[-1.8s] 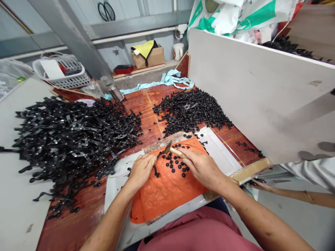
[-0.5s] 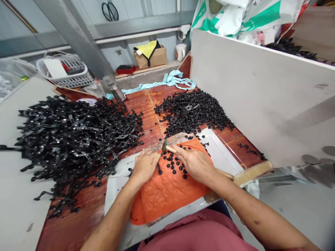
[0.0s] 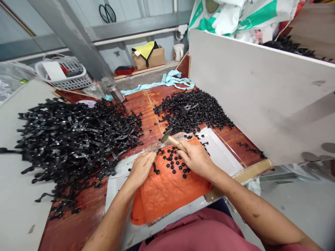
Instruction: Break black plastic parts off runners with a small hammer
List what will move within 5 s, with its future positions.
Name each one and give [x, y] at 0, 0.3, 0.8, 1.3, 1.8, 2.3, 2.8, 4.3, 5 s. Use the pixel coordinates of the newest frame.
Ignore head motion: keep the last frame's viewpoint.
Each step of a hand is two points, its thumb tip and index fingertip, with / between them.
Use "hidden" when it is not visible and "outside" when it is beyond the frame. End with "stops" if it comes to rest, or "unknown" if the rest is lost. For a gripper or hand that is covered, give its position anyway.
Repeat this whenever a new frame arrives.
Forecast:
small hammer with green head and wooden handle: [187, 151] [174, 157] [171, 160] [191, 185] [199, 197] [199, 196] [187, 181] [206, 174] [208, 174]
black plastic runner with round ends: [154, 165] [148, 178] [146, 190] [144, 188] [149, 188] [148, 189] [151, 189] [134, 176] [137, 173]
left hand: [154, 155]/[154, 164] [148, 168]/[146, 180] [146, 178]/[145, 190] [143, 178]/[144, 190] [147, 178]/[148, 186] [148, 179]/[148, 186] [148, 178]/[150, 187] [31, 109]/[35, 104] [132, 182]/[142, 173]
right hand: [179, 151]/[175, 146] [167, 156]/[167, 158] [165, 159]/[164, 161] [178, 184]/[174, 183] [186, 196]/[175, 185] [186, 195]/[177, 187] [176, 179]/[166, 166] [202, 172]/[197, 160] [202, 172]/[202, 178]

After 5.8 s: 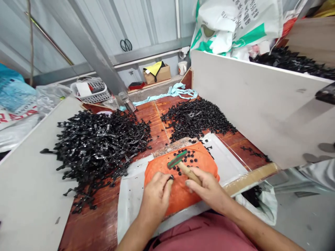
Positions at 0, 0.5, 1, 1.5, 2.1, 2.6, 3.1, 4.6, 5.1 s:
small hammer with green head and wooden handle: [196, 180] [192, 186] [211, 176] [212, 175] [212, 176] [198, 170] [197, 170] [209, 176] [204, 178]
black plastic runner with round ends: [171, 178] [179, 198] [163, 170] [166, 170] [166, 170] [166, 170] [166, 172] [170, 168] [169, 168]
left hand: [169, 180]/[174, 182] [180, 191]/[181, 199] [163, 165]/[160, 176] [165, 165]/[163, 176] [165, 165]/[162, 176] [166, 165]/[164, 175] [166, 166]/[164, 176] [170, 170]/[170, 170] [169, 170]/[169, 170]
right hand: [187, 181]/[188, 183] [181, 187]/[184, 191] [207, 172]/[210, 182] [206, 171]/[209, 180] [206, 171]/[210, 181] [189, 168]/[179, 155] [184, 169]/[174, 157] [200, 174]/[189, 162] [193, 173]/[183, 160]

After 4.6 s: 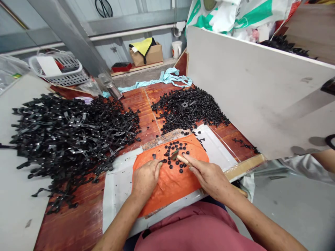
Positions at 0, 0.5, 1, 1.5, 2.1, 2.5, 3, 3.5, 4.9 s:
small hammer with green head and wooden handle: [201, 170] [195, 172] [193, 166] [177, 183] [187, 182] [211, 179] [210, 178] [204, 177] [205, 173]
black plastic runner with round ends: [160, 161] [160, 161] [159, 161] [161, 182] [160, 189] [162, 172] [165, 171] [166, 170] [160, 171]
left hand: [160, 163]/[160, 164] [160, 163]/[160, 163] [160, 163]/[162, 164] [160, 167]/[160, 163] [162, 179]/[162, 178] [166, 164]/[163, 168] [170, 165]/[166, 169] [169, 165]/[165, 167] [166, 164]/[157, 165]
right hand: [192, 167]/[181, 155] [184, 166]/[174, 154] [183, 164]/[175, 149] [166, 190]/[172, 189] [178, 185]/[185, 189] [205, 175]/[209, 182] [203, 175]/[208, 182] [193, 175]/[183, 161] [191, 172]/[189, 169]

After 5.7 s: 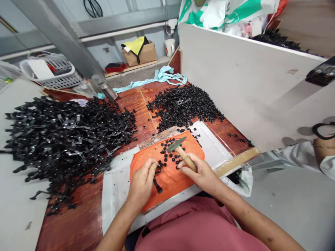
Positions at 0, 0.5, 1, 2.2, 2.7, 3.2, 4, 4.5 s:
small hammer with green head and wooden handle: [194, 167] [205, 168] [205, 169] [195, 166] [195, 169] [213, 167] [213, 172] [213, 175]
black plastic runner with round ends: [157, 177] [158, 175] [162, 171] [161, 171] [160, 172] hidden hidden hidden
left hand: [157, 165]/[161, 167] [157, 166]/[160, 165] [159, 161]/[162, 161] [157, 159]/[161, 157] [157, 159]/[160, 156] [112, 129]/[107, 123] [160, 155]/[162, 154] [170, 145]/[171, 146]
right hand: [182, 168]/[181, 166] [194, 166]/[193, 165] [195, 166]/[193, 164] [184, 164]/[174, 152] [182, 168]/[174, 156] [203, 157]/[199, 156] [203, 159]/[199, 159] [202, 160]/[198, 159]

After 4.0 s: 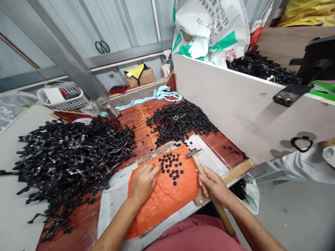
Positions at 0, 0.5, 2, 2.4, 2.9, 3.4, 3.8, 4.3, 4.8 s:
small hammer with green head and wooden handle: [208, 187] [209, 190] [208, 183] [210, 191] [211, 194] [207, 189] [207, 187] [201, 182] [189, 176]
black plastic runner with short branches: hidden hidden [177, 120] [131, 155] [134, 203] [148, 177] [152, 176] [152, 175] [149, 174]
left hand: [157, 171]/[159, 170] [166, 161]/[168, 162] [178, 120]/[174, 116] [138, 141]/[143, 144] [141, 194]/[145, 188] [148, 172]/[146, 184] [151, 171]/[151, 182] [151, 173]/[152, 182] [149, 170]/[152, 180]
right hand: [198, 174]/[195, 173] [197, 174]/[195, 173] [200, 178]/[194, 174] [200, 181]/[195, 174] [198, 180]/[196, 174] [196, 178]/[196, 176] [197, 177]/[195, 176] [193, 178]/[189, 178] [183, 175]/[175, 164]

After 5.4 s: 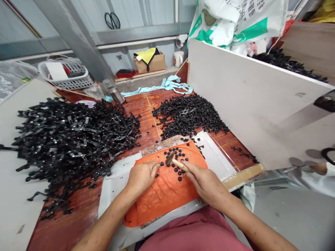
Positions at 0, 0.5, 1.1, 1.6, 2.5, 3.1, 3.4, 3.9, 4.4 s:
small hammer with green head and wooden handle: [198, 177] [192, 176] [210, 172] [207, 175] [193, 161] [195, 163] [194, 163] [191, 160] [192, 161]
black plastic runner with short branches: [158, 168] [158, 169] [158, 151] [161, 151] stops
left hand: [157, 165]/[156, 173] [157, 166]/[156, 173] [160, 150]/[159, 150] [164, 150]/[164, 150] [163, 151]/[163, 150] [162, 150]/[162, 149] [162, 152]/[163, 150] stops
right hand: [189, 174]/[177, 162] [186, 173]/[172, 157] [202, 160]/[196, 157] [199, 168]/[192, 161] [186, 160]/[177, 147] [189, 161]/[178, 148] [189, 162]/[178, 149] [186, 159]/[177, 145] [184, 159]/[176, 147]

